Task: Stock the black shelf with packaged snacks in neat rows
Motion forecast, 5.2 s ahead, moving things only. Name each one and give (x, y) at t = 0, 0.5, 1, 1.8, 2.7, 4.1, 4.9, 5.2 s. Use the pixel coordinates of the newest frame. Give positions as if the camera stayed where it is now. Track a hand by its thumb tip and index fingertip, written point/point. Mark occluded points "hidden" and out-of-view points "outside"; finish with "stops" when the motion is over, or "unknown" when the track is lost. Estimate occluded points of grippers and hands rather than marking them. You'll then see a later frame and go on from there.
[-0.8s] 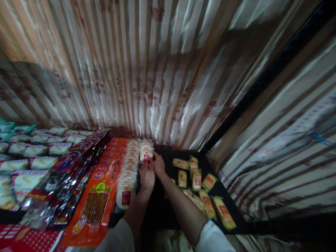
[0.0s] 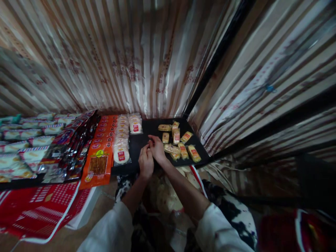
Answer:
round white rice cracker packet with red label: hidden hidden hidden (156, 187) (143, 173) (139, 135) (139, 132) (137, 130)
left hand: (148, 150)/(150, 145) (169, 219)/(167, 198) (160, 216)/(164, 201) (153, 189)/(151, 187) (140, 176)/(138, 175) (141, 148)/(132, 143) (135, 136)/(131, 128) (139, 140)/(139, 133)
right hand: (151, 141)/(148, 137) (173, 193)/(169, 187) (174, 203)/(169, 194) (160, 188)/(158, 187) (149, 167)/(150, 164) (144, 134)/(146, 135) (144, 134)/(144, 132) (142, 132)/(143, 130)

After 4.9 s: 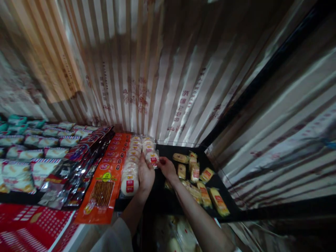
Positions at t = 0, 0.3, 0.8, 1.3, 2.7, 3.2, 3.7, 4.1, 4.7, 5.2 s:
left hand: (148, 163)/(144, 154) (151, 169)/(151, 160) (150, 171)/(149, 161) (152, 178)/(155, 169) (179, 233)/(175, 216) (178, 223)/(178, 219) (167, 247)/(169, 230) outside/(162, 241) outside outside
right hand: (157, 162)/(157, 159) (154, 159)/(155, 157) (153, 159)/(154, 157) (158, 167)/(159, 162) (188, 216)/(189, 215) (182, 221)/(182, 215) (178, 240)/(175, 228) outside/(176, 237) outside/(175, 248) outside/(175, 245)

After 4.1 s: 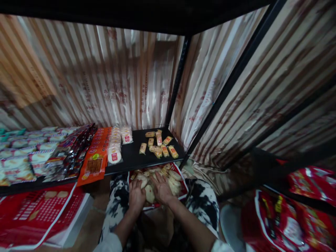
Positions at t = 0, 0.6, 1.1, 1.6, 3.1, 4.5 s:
round white rice cracker packet with red label: hidden (137, 190) (134, 181) (137, 176) (128, 142) (127, 142)
left hand: (141, 189)/(142, 181) (135, 197)/(137, 188) (128, 183)/(132, 182) (132, 166)/(135, 174) (131, 148)/(128, 145) (131, 148)/(131, 145)
right hand: (154, 190)/(150, 177) (155, 196)/(150, 182) (151, 186)/(150, 180) (145, 169)/(144, 161) (132, 143)/(132, 143) (133, 142)/(132, 139)

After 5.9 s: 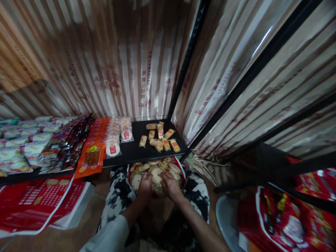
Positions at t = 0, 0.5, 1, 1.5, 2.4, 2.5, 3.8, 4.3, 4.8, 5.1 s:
round white rice cracker packet with red label: hidden hidden (147, 166) (138, 157) (130, 156) (129, 150) (128, 138) stops
left hand: (152, 181)/(155, 179) (148, 173)/(151, 173) (143, 165)/(142, 161) (137, 163)/(134, 162) (124, 155)/(126, 147) (121, 150)/(120, 141) (132, 150)/(130, 141) (138, 165)/(143, 165) (147, 177)/(152, 172) (146, 179)/(151, 171)
right hand: (164, 182)/(158, 176) (159, 178)/(154, 173) (152, 164)/(149, 162) (141, 159)/(141, 159) (134, 153)/(133, 149) (135, 147)/(135, 145) (132, 136)/(133, 134) (148, 161)/(145, 161) (156, 165)/(154, 163) (153, 163)/(152, 165)

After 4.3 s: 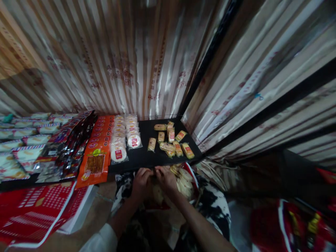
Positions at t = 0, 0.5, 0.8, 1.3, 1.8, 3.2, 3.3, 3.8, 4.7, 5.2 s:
round white rice cracker packet with red label: hidden hidden hidden hidden (152, 185) (141, 164) (141, 159) (135, 149) (135, 147) (135, 146)
left hand: (148, 175)/(153, 175) (157, 187)/(162, 180) (156, 189)/(161, 179) (149, 185)/(147, 170) (148, 186)/(146, 184) (138, 170)/(135, 167) (137, 169)/(133, 165) (136, 166)/(136, 158) (139, 164)/(141, 154) (139, 164)/(140, 152)
right hand: (158, 170)/(155, 169) (166, 173)/(163, 170) (162, 169)/(161, 172) (162, 175)/(159, 177) (162, 175)/(160, 178) (145, 166)/(146, 164) (144, 161)/(145, 159) (142, 149)/(141, 148) (141, 149)/(141, 144) (140, 148)/(141, 141)

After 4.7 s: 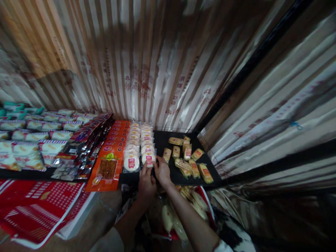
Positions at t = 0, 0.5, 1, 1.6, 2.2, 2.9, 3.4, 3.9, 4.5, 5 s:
round white rice cracker packet with red label: (149, 159) (148, 158) (147, 156) (146, 153) (147, 151) (148, 150) (148, 149) (148, 152) stops
round white rice cracker packet with red label: hidden hidden hidden hidden hidden hidden hidden (184, 215) (184, 215) (206, 231)
left hand: (151, 178)/(153, 167) (151, 178)/(153, 165) (150, 174)/(151, 163) (151, 170)/(151, 159) (152, 169)/(152, 159) (155, 166)/(152, 156) (157, 167)/(152, 155) (167, 196)/(171, 191) (172, 229)/(178, 226) (179, 225)/(180, 211)
right hand: (155, 162)/(154, 156) (154, 161)/(154, 153) (153, 155)/(156, 150) (152, 150)/(153, 144) (154, 144)/(155, 140) unknown

